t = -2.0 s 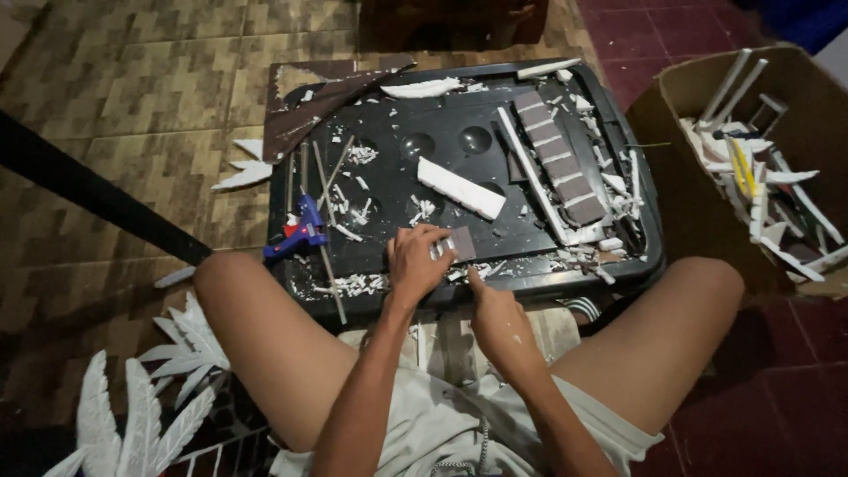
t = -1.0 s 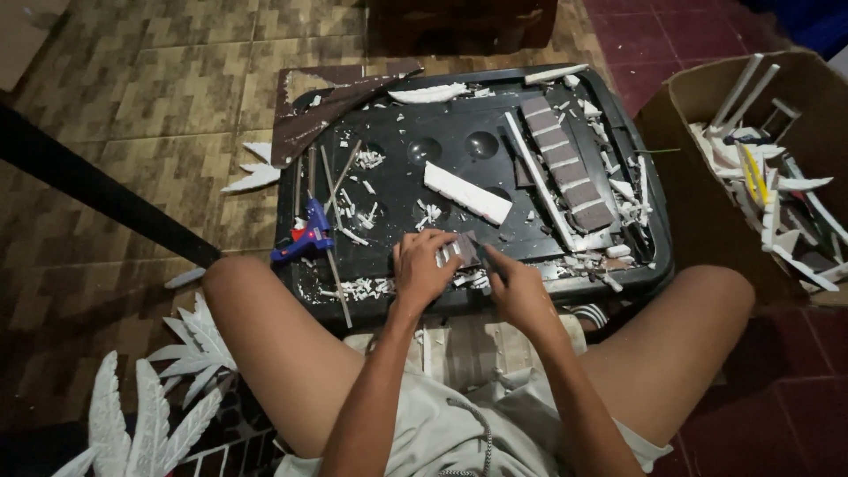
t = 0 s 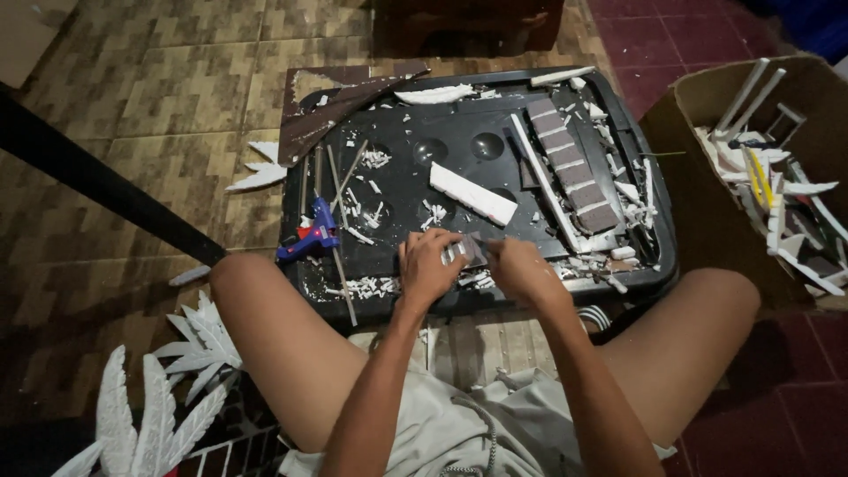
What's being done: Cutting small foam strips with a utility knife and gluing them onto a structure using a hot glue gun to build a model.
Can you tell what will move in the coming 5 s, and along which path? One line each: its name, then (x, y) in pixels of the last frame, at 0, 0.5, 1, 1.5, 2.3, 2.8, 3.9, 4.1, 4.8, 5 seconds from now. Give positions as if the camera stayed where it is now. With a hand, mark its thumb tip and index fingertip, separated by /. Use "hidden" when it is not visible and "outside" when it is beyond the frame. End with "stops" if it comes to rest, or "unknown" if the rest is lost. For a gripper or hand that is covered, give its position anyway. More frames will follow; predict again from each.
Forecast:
blue utility knife: (493, 250) (492, 258) (492, 261) (494, 271) (501, 278) (502, 288) (508, 240) (517, 249) stops
left hand: (465, 257)/(461, 242) (465, 258)/(460, 242) (465, 258)/(460, 242) (464, 258)/(460, 242) (466, 259)/(461, 242) (465, 257)/(462, 241) (481, 270)/(467, 230) (488, 277)/(477, 233) (496, 279)/(482, 231) (497, 279)/(480, 231)
right hand: (496, 263)/(488, 257) (493, 266)/(487, 263) (495, 276)/(501, 278) (495, 284)/(498, 289) (499, 289)/(496, 287) (501, 299)/(494, 291) (513, 253)/(508, 236) (499, 251)/(489, 234) (497, 250)/(481, 228) (498, 250)/(481, 226)

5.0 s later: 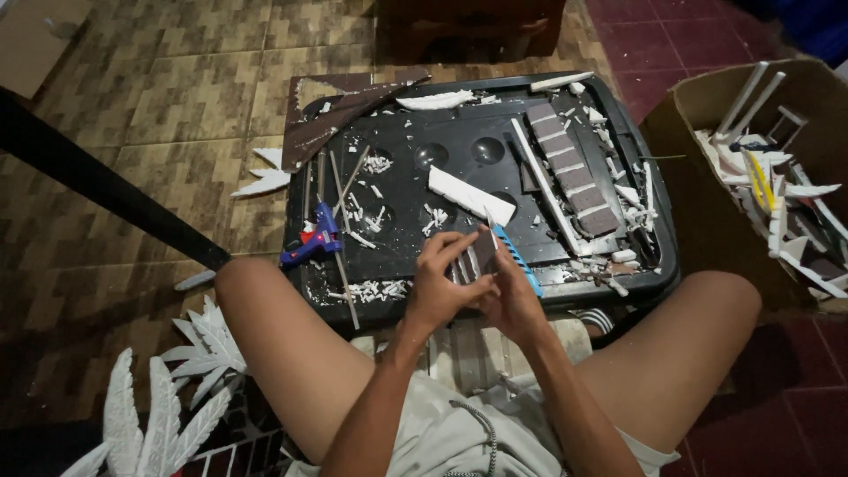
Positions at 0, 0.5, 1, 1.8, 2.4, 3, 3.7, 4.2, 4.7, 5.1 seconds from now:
blue utility knife: (517, 260) (517, 260) (517, 260) (517, 260) (506, 248) (495, 275) (487, 274) stops
small brown foam piece with white stripes: (472, 260) (467, 258) (471, 260) (478, 260) (462, 263) (449, 261) stops
left hand: (495, 283)/(479, 235) (483, 268)/(473, 239) (486, 280)/(476, 241) (485, 275)/(483, 240) (454, 255)/(457, 240) (440, 253)/(443, 242) stops
right hand: (497, 254)/(480, 230) (495, 258)/(485, 233) (492, 257)/(485, 235) (502, 258)/(490, 236) (505, 271)/(516, 248) (506, 299)/(494, 269) (498, 300)/(484, 271) (503, 301)/(486, 272) (501, 306)/(485, 278) (498, 302)/(483, 279)

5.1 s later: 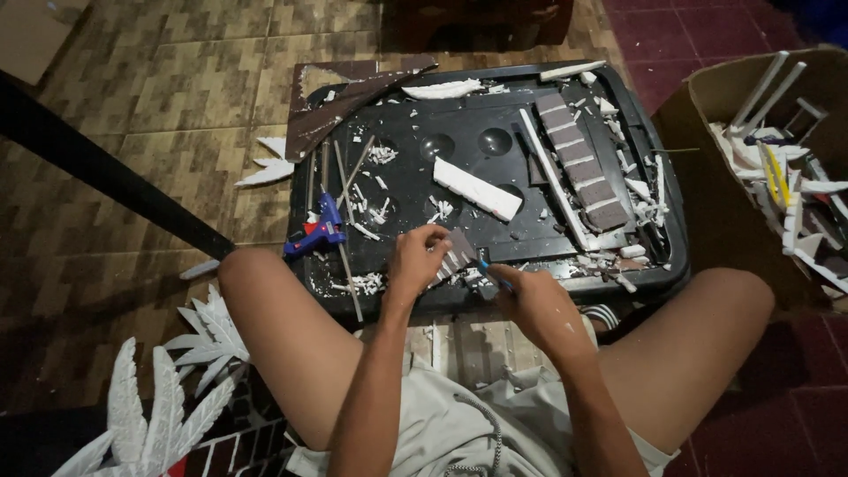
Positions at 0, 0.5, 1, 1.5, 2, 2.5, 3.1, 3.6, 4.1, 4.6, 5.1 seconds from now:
blue utility knife: (494, 274) (498, 275) (501, 277) (495, 270) (513, 253) (511, 265) (539, 254) (529, 263) (531, 265) (533, 257) (542, 274)
small brown foam piece with white stripes: (454, 254) (456, 256) (452, 255) (456, 243) (464, 214) (479, 226) (480, 242) (484, 257) (490, 261) (494, 260) (503, 271)
small brown foam piece with white stripes: hidden hidden hidden hidden hidden hidden (493, 255) (490, 269) (499, 272) (502, 268) (516, 239)
left hand: (447, 245)/(448, 236) (448, 246)/(449, 235) (447, 244)/(449, 234) (452, 241)/(454, 227) (458, 249)/(462, 244) (475, 252)/(476, 241) (480, 257)/(466, 240) (471, 248)/(472, 247) (476, 253)/(481, 254) (473, 253)/(481, 250) (485, 255)/(484, 243)
right hand: (504, 297)/(488, 274) (505, 299)/(491, 273) (504, 298)/(495, 271) (499, 294)/(496, 266) (510, 273)/(517, 245) (493, 275)/(509, 268) (502, 247)/(519, 234) (498, 266)/(507, 248) (500, 269)/(506, 257) (509, 261)/(516, 250) (539, 228)/(537, 243)

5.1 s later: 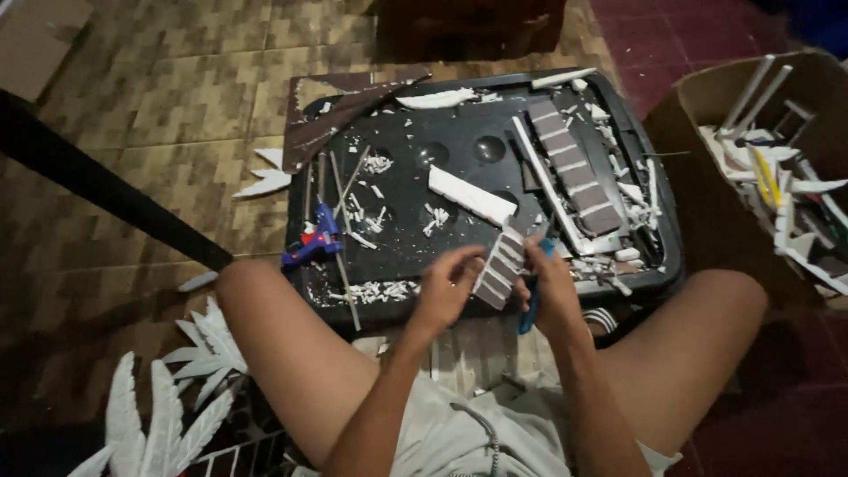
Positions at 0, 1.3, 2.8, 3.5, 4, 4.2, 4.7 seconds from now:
blue utility knife: (537, 281) (581, 245) (550, 255) (533, 257) (530, 271) (537, 256) (530, 252)
small brown foam piece with white stripes: (497, 278) (417, 201) stops
small brown foam piece with white stripes: (510, 246) (441, 230) stops
long white foam structure: (472, 195) (472, 195) (478, 217) (470, 245) (497, 259) (481, 249) (481, 249)
left hand: (481, 263)/(479, 251) (423, 253)/(416, 249) (508, 259)/(499, 226) (455, 217)/(457, 233) (479, 235)/(479, 238) (420, 227)/(424, 218) (323, 273)/(307, 235)
right hand: (532, 235)/(532, 250) (558, 241)/(563, 239) (528, 253)/(534, 249) (514, 261)/(523, 257) (516, 246)/(518, 244) (516, 256)/(536, 237) (514, 263)/(530, 233)

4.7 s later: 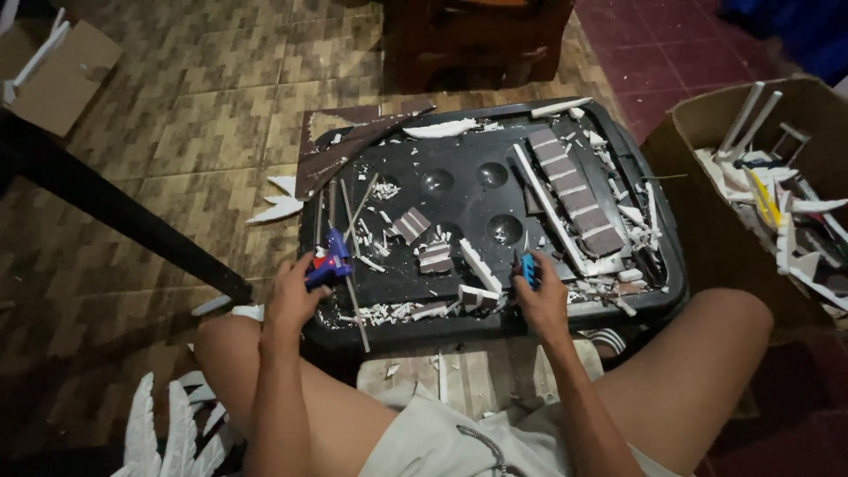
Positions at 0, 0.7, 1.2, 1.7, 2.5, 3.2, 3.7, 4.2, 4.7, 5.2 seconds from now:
blue hot glue gun: (331, 262) (272, 246) (252, 248) (279, 243) (400, 248) (425, 263) (427, 268) (427, 265) (412, 260) (400, 247)
left hand: (328, 294)/(312, 258) (290, 277)/(276, 254) (236, 266)/(275, 240) (259, 255)/(295, 248) (393, 277)/(375, 241) (433, 278)/(426, 278) (441, 287)/(431, 278) (434, 281)/(418, 264) (416, 275)/(405, 268) (391, 263)/(389, 260)
right hand: (514, 282)/(530, 252) (513, 279)/(527, 252) (512, 278)/(525, 251) (512, 277)/(525, 251) (480, 279)/(476, 262) (453, 298)/(450, 294) (457, 298)/(449, 298) (456, 297)/(451, 289) (446, 311)/(443, 303) (462, 301)/(434, 303)

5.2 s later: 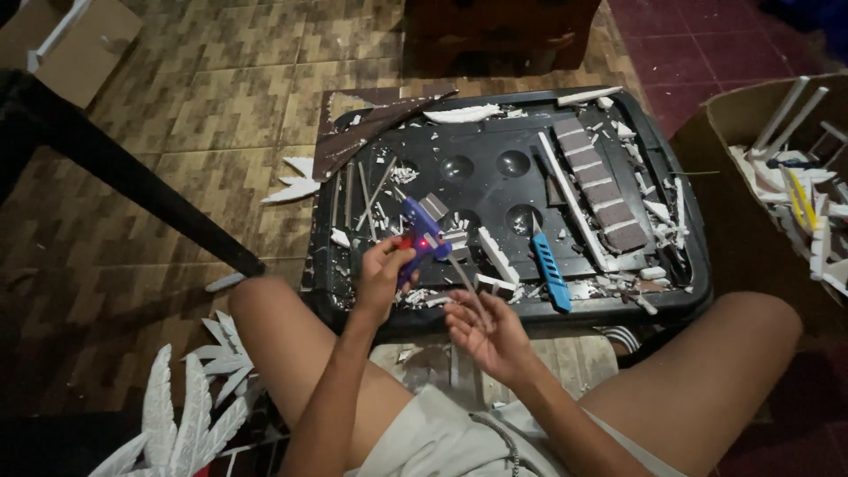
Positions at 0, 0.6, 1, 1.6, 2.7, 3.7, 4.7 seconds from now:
blue hot glue gun: (421, 236) (447, 237) (462, 249) (465, 267) (461, 277) (456, 281) (472, 281)
small brown foam piece with white stripes: (432, 208) (432, 208) (432, 208) (432, 208) (452, 216) (453, 210) (467, 211)
left hand: (412, 251)/(410, 248) (438, 237)/(439, 246) (446, 246)/(450, 252) (445, 249)/(442, 250) (421, 198)/(420, 203) (403, 225)/(398, 213) (431, 238)/(421, 219)
right hand: (482, 293)/(453, 294) (463, 282)/(451, 278) (461, 280)/(452, 279) (478, 269)/(460, 287) (468, 300)/(450, 302) (454, 288)/(443, 273) (464, 299)/(451, 295)

